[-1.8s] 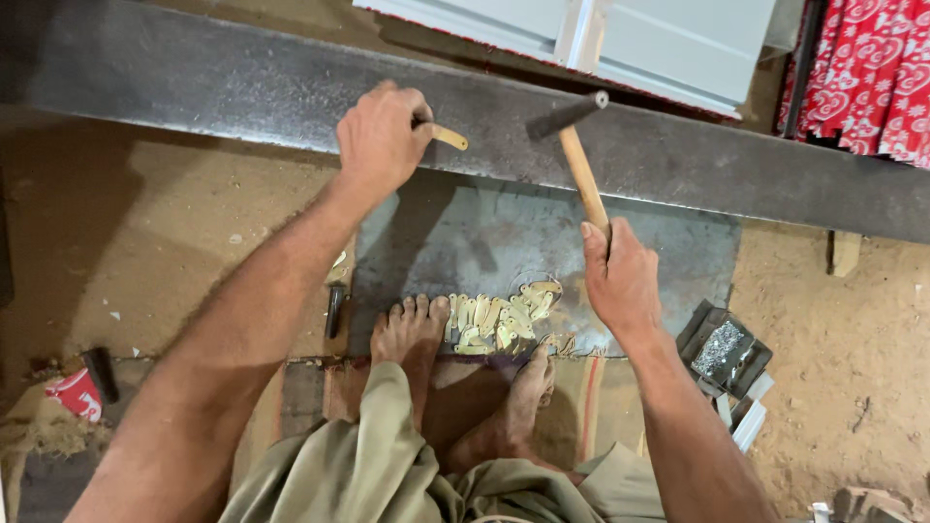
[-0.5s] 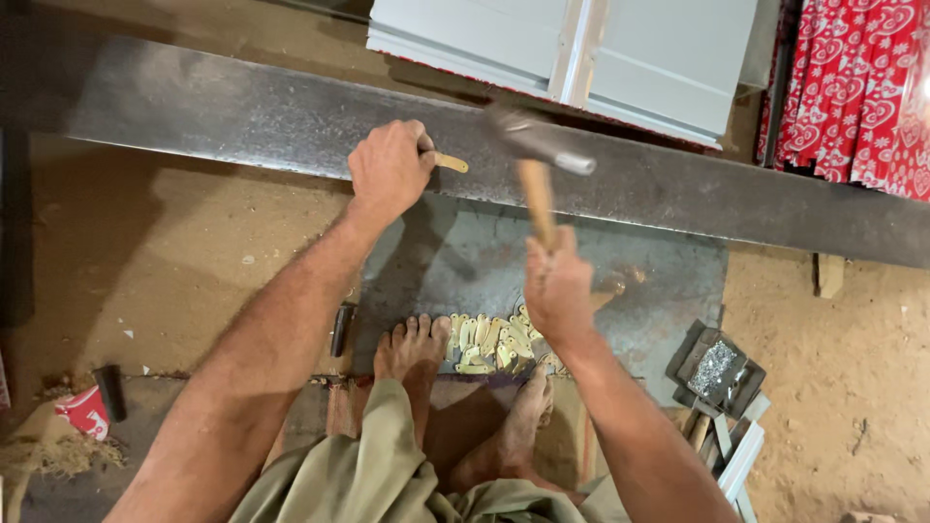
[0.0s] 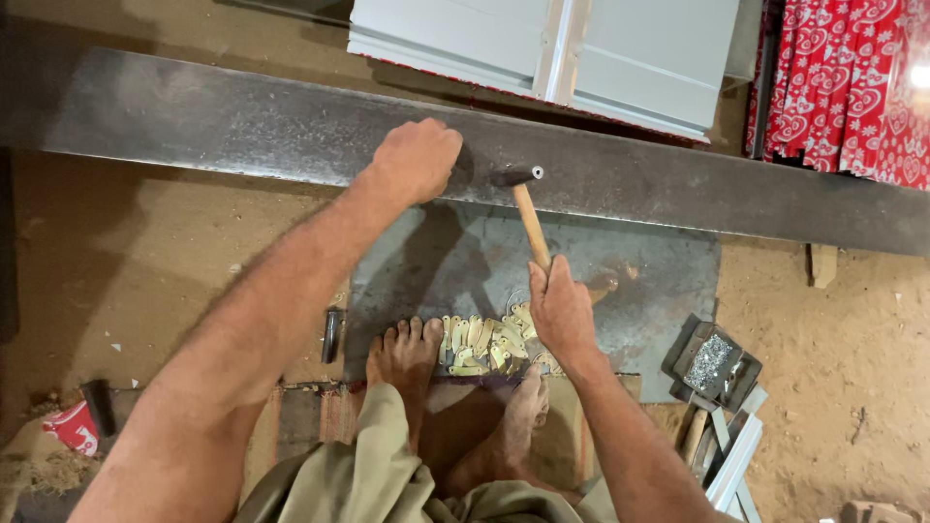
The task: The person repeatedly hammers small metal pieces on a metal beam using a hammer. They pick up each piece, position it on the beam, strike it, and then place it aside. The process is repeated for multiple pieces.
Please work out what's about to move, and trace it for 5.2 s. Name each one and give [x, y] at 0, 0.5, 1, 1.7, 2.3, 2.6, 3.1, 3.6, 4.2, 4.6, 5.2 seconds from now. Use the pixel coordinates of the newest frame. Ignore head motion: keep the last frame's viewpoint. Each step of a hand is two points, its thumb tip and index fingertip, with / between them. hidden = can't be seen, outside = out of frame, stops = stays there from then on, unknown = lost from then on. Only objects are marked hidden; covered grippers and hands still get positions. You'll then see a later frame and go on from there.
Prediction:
wooden-handled hammer: [529, 218] [556, 175] [513, 161] [587, 194] [587, 206] [581, 210] [581, 201] [557, 172] [553, 132] [536, 184] [560, 202]
left hand: [447, 161]/[449, 150] [432, 146]/[421, 141] [433, 145]/[422, 140] [441, 169]/[429, 160] [426, 350]/[420, 328] [435, 351]/[438, 338] [452, 218]/[455, 205] [418, 190]/[430, 165] [416, 188]/[430, 160] [421, 181]/[430, 163] [449, 143]/[440, 138]
right hand: [533, 269]/[548, 278] [541, 226]/[544, 218] [526, 217]/[537, 230] [585, 249]/[595, 265] [579, 254]/[591, 268] [576, 255]/[587, 271] [574, 253]/[584, 269] [552, 234]/[564, 229] [553, 205]/[568, 223] [546, 243]/[563, 254] [568, 256]/[578, 274]

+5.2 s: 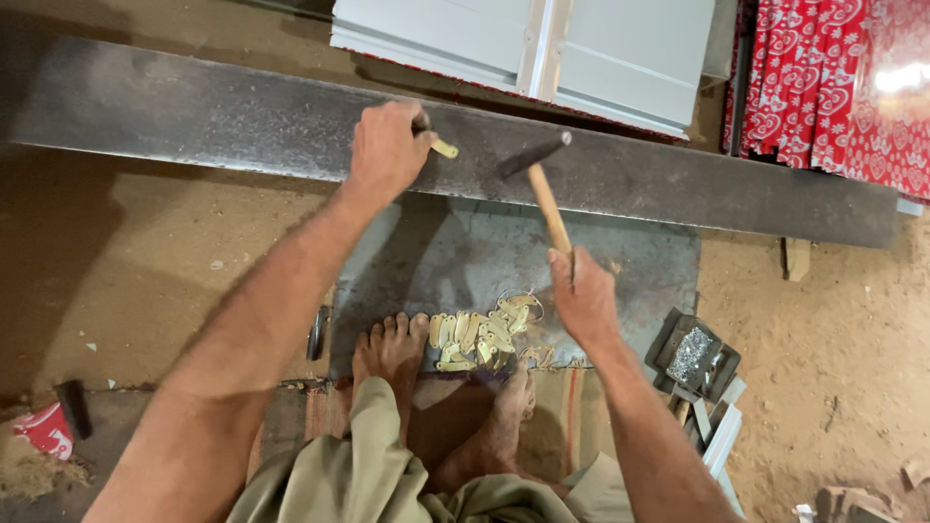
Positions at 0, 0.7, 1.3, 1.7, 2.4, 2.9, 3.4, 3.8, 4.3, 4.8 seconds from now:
wooden-handled hammer: [545, 198] [594, 166] [582, 211] [583, 215] [582, 218] [576, 218] [576, 217] [553, 172] [561, 176] [493, 177]
small curved brass strip: [442, 147] [438, 147] [305, 238] hidden hidden hidden hidden hidden hidden hidden
small curved brass strip: hidden hidden hidden hidden hidden hidden [462, 267] [431, 158] stops
left hand: [436, 139]/[426, 133] [426, 142]/[414, 136] [317, 242]/[316, 231] [318, 300]/[304, 282] [292, 295]/[305, 277] [432, 331]/[432, 323] [452, 255]/[446, 244] [418, 152]/[407, 145] stops
right hand: [553, 251]/[563, 268] [555, 213]/[549, 222] [576, 264]/[589, 277] [574, 266]/[586, 285] [572, 269]/[584, 284] [570, 267]/[584, 282] [568, 268]/[580, 282] [556, 248]/[566, 257] [542, 225]/[541, 223] [505, 236]/[520, 245]

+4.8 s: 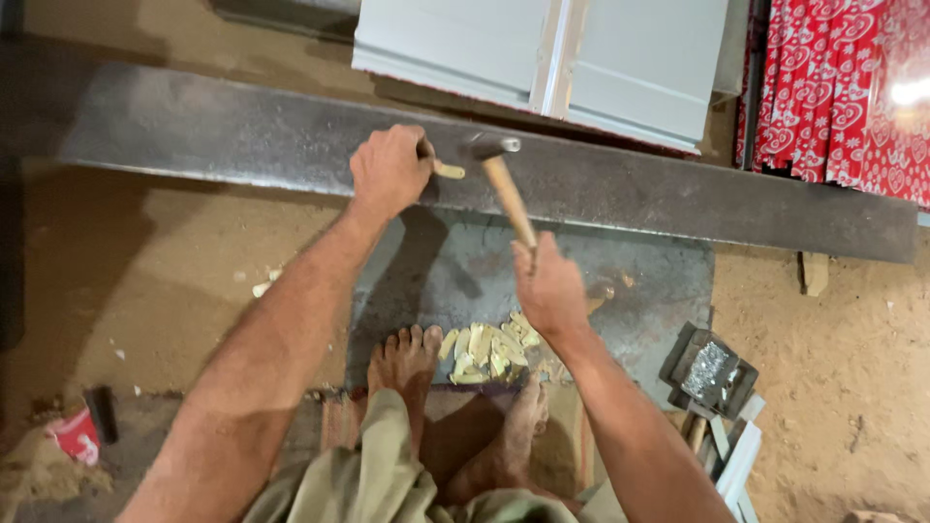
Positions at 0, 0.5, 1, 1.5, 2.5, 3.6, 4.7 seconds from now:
wooden-handled hammer: [506, 192] [528, 197] [541, 215] [530, 159] [766, 86] [576, 216] [582, 197]
left hand: [436, 164]/[426, 158] [443, 163]/[434, 151] [446, 153]/[443, 146] [438, 160]/[429, 156] [447, 175]/[436, 168] [460, 351]/[461, 337] [430, 164]/[419, 161]
right hand: [517, 249]/[532, 258] [532, 255]/[549, 266] [549, 269]/[552, 288] [534, 230]/[541, 246] [897, 68]/[816, 117] [573, 287]/[589, 297] [552, 256]/[552, 259]

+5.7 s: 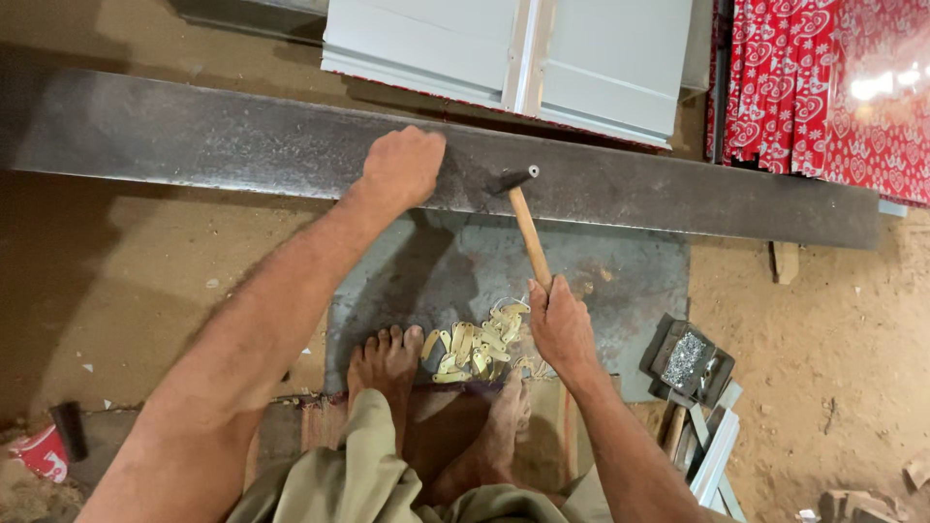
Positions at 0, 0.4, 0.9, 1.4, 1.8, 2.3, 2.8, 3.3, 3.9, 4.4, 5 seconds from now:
wooden-handled hammer: [526, 225] [565, 164] [589, 174] [548, 209] [550, 220] [547, 220] [548, 218] [548, 221] [483, 193] [507, 170] [522, 227]
small curved brass strip: hidden hidden hidden hidden hidden hidden hidden [458, 295] [432, 175] [433, 172] [443, 179]
left hand: [427, 165]/[427, 154] [405, 160]/[394, 157] [407, 161]/[398, 157] [407, 186]/[392, 178] [346, 302]/[353, 286] [432, 341]/[429, 335] [439, 338]/[433, 328] [460, 283]/[465, 274] [418, 165]/[413, 159] [416, 165]/[413, 158] [437, 175]/[440, 165]
right hand: [533, 284]/[549, 294] [555, 258]/[558, 268] [552, 256]/[547, 261] [551, 268]/[565, 281] [548, 278]/[562, 292] [546, 280]/[560, 295] [548, 277]/[562, 291] [545, 283]/[552, 287] [502, 245]/[520, 252] [515, 241]/[526, 250] [526, 279]/[542, 286]

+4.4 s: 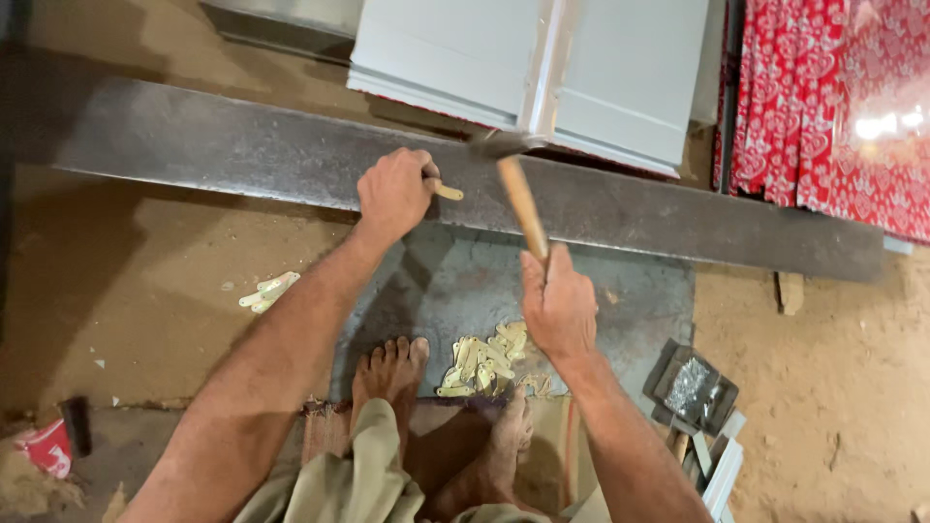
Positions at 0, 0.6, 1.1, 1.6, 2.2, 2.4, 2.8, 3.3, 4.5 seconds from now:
wooden-handled hammer: [519, 192] [530, 247] [573, 206] [511, 206] [575, 244] [577, 248] [573, 249] [574, 250] [498, 218]
small curved brass strip: [446, 190] [456, 198] [443, 184] [444, 182] [329, 267] hidden hidden hidden hidden
left hand: [431, 183]/[428, 175] [450, 193]/[453, 183] [432, 179]/[425, 173] [432, 178]/[426, 173] [332, 276]/[333, 268] [375, 318]/[381, 305] [465, 361]/[471, 340] [466, 354]/[464, 347] [431, 182]/[426, 175]
right hand: [523, 261]/[534, 270] [533, 298]/[548, 306] [544, 260]/[545, 262] [518, 261]/[537, 252] [568, 295]/[582, 307] [568, 298]/[582, 308] [565, 299]/[579, 310] [564, 299]/[578, 312] [516, 265]/[529, 267]

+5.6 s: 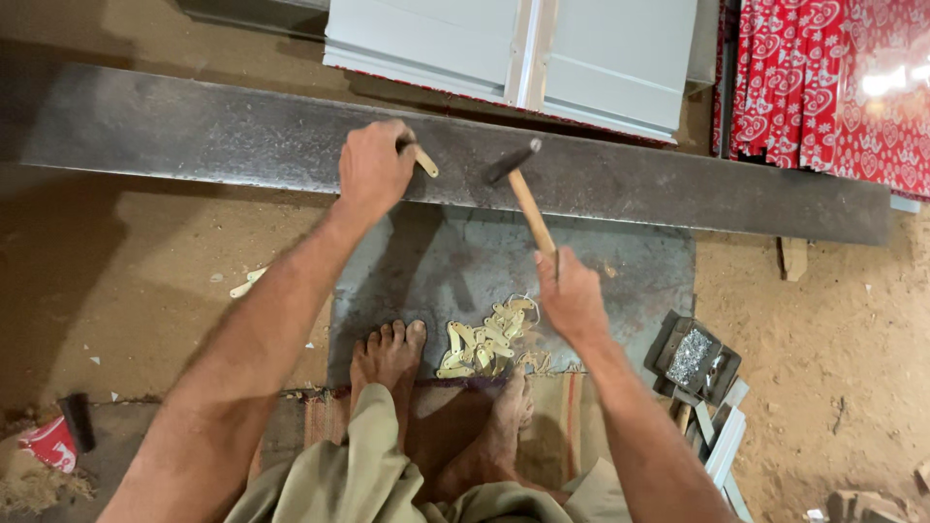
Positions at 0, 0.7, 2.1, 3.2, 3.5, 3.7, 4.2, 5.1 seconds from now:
wooden-handled hammer: [527, 203] [572, 171] [568, 206] [506, 173] [491, 182] [568, 151] [514, 185] [527, 220]
small curved brass strip: [424, 161] [427, 166] [307, 276] hidden hidden hidden hidden hidden
left hand: [420, 155]/[415, 146] [415, 155]/[405, 153] [453, 330]/[455, 323] [420, 163]/[414, 155] [419, 160]/[414, 154] [421, 160]/[413, 156] [419, 158]/[412, 153] [441, 164]/[443, 154]
right hand: [538, 253]/[550, 269] [537, 236]/[543, 239] [567, 257]/[581, 269] [523, 240]/[533, 247] [508, 235]/[524, 243] [540, 234]/[545, 235] [518, 229]/[526, 234] [534, 272]/[550, 280]

